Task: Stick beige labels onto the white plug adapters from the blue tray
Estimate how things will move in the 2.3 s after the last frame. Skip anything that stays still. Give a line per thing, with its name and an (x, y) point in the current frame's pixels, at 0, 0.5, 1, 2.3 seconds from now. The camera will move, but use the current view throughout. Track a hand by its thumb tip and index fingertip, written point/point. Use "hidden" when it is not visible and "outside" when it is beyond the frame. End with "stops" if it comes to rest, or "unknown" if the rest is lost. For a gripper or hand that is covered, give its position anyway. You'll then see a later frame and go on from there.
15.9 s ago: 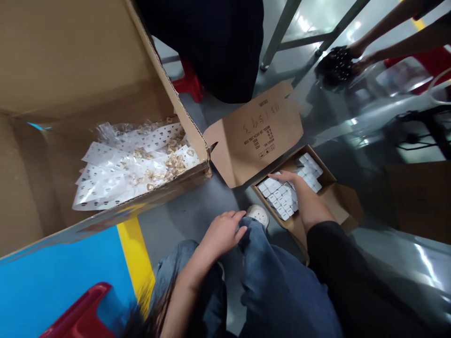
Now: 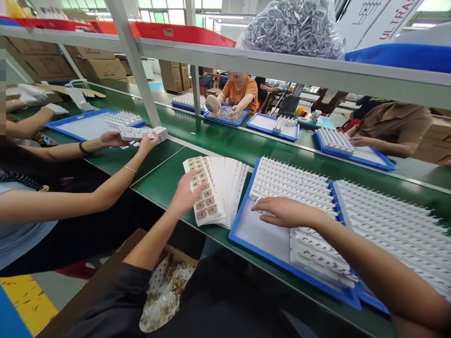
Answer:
stack of beige label sheets: (208, 190) (217, 188) (235, 187) (234, 186)
left hand: (203, 184)/(201, 180) (220, 179)/(212, 170) (241, 180)/(239, 170) (233, 172)/(236, 169)
right hand: (261, 217)/(251, 212) (256, 218)/(245, 215) (235, 221)/(232, 200) (243, 182)/(244, 188)

